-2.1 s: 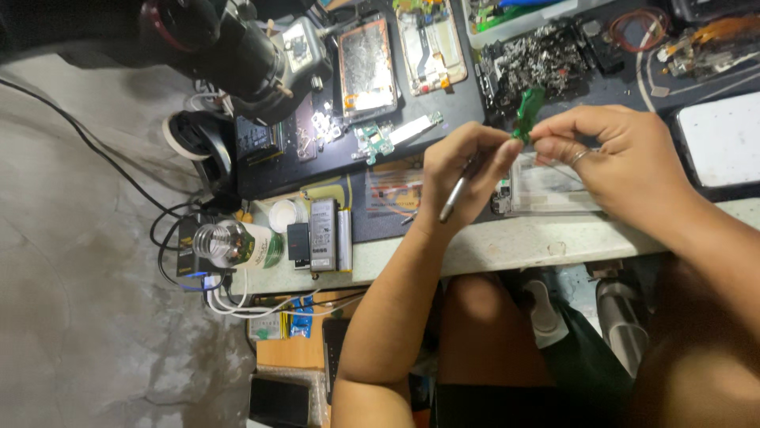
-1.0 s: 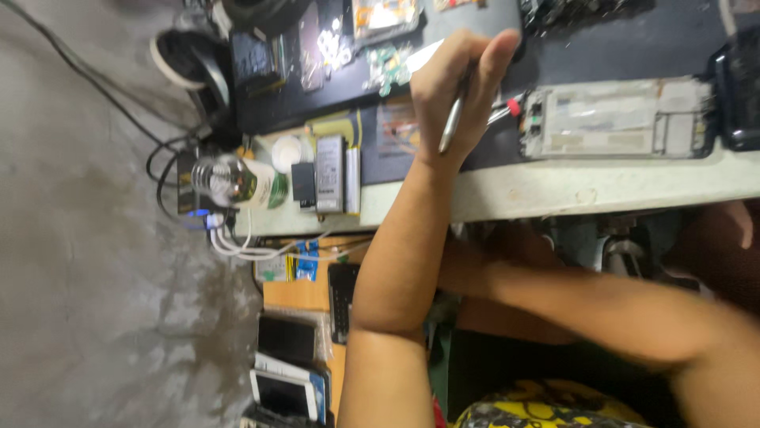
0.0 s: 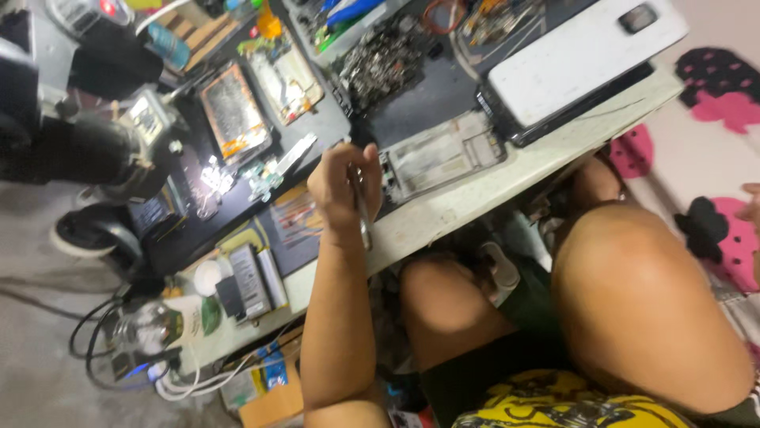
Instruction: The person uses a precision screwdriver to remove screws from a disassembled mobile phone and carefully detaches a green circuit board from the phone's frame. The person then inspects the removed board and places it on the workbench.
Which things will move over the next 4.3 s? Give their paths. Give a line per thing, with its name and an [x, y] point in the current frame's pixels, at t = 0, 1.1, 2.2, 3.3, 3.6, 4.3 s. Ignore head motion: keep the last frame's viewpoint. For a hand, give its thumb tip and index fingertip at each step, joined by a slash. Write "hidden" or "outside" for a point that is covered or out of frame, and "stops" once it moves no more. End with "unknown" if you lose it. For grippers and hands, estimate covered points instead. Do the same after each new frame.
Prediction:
metal tweezers: [360, 208] [291, 155] [301, 158] [270, 263] [351, 265] [343, 274]
disassembled phone frame: [443, 157] [443, 157] [443, 157] [442, 173] [432, 169] [405, 97]
left hand: [375, 140]/[359, 154] [335, 90]/[325, 108] [324, 97]/[341, 95] [291, 191]/[278, 189] [341, 224]/[322, 215] [321, 230]/[311, 227]
right hand: [681, 182]/[674, 167] [493, 80]/[494, 54] [493, 178]/[436, 135] [480, 177]/[425, 135] [473, 177]/[420, 138] [447, 66]/[402, 120]

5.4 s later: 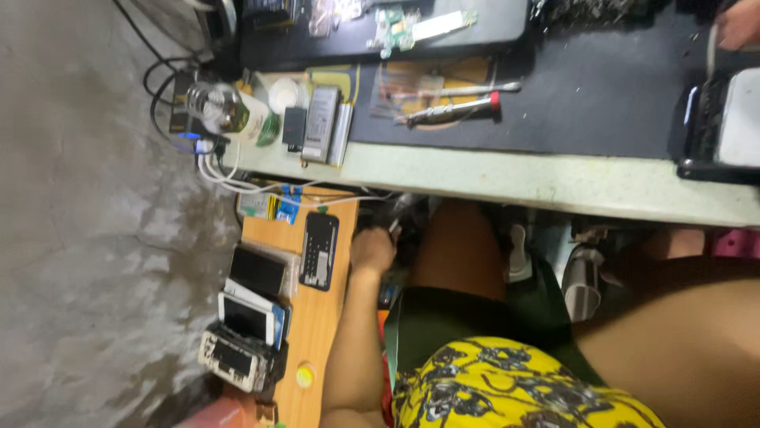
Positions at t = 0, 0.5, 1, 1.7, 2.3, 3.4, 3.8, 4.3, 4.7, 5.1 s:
metal tweezers: [393, 227] [398, 236] hidden hidden [461, 59] outside outside outside outside [473, 0]
disassembled phone frame: hidden hidden hidden hidden [591, 59] outside outside outside [612, 55] [658, 40]
left hand: [394, 237]/[386, 249] [404, 226]/[400, 232] [426, 229]/[422, 237] [395, 234]/[393, 235] [516, 56]/[507, 40] [507, 8]/outside outside outside [525, 7]/outside [535, 21]/outside
right hand: [650, 110]/[633, 84] [629, 143]/[622, 100] unknown

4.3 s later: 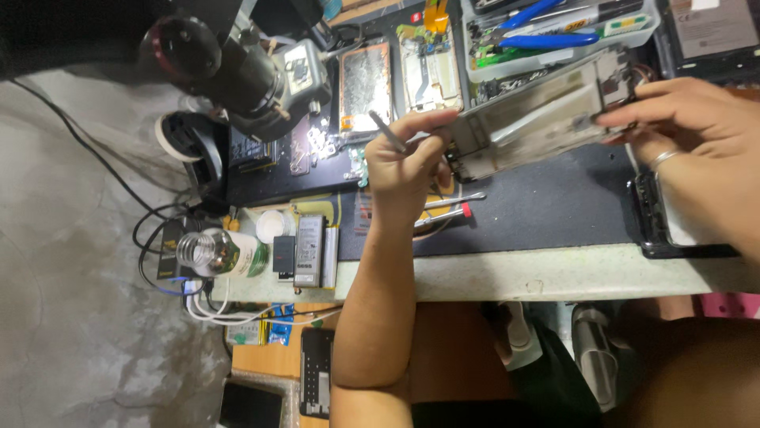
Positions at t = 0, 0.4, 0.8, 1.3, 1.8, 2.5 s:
metal tweezers: [391, 134] [429, 145] [424, 161] [426, 156] [428, 145] [471, 159]
disassembled phone frame: [540, 117] [552, 180] [585, 168] [591, 175] [556, 175] [532, 98]
left hand: [441, 137]/[450, 114] [470, 153]/[484, 136] [479, 173]/[488, 138] [486, 164]/[488, 140] [499, 163]/[477, 120] [522, 195]/[506, 107]
right hand: [636, 134]/[611, 126] [582, 179]/[585, 124] [606, 159]/[585, 153] [598, 161]/[576, 164] [541, 187]/[539, 126] [564, 117]/[555, 115]

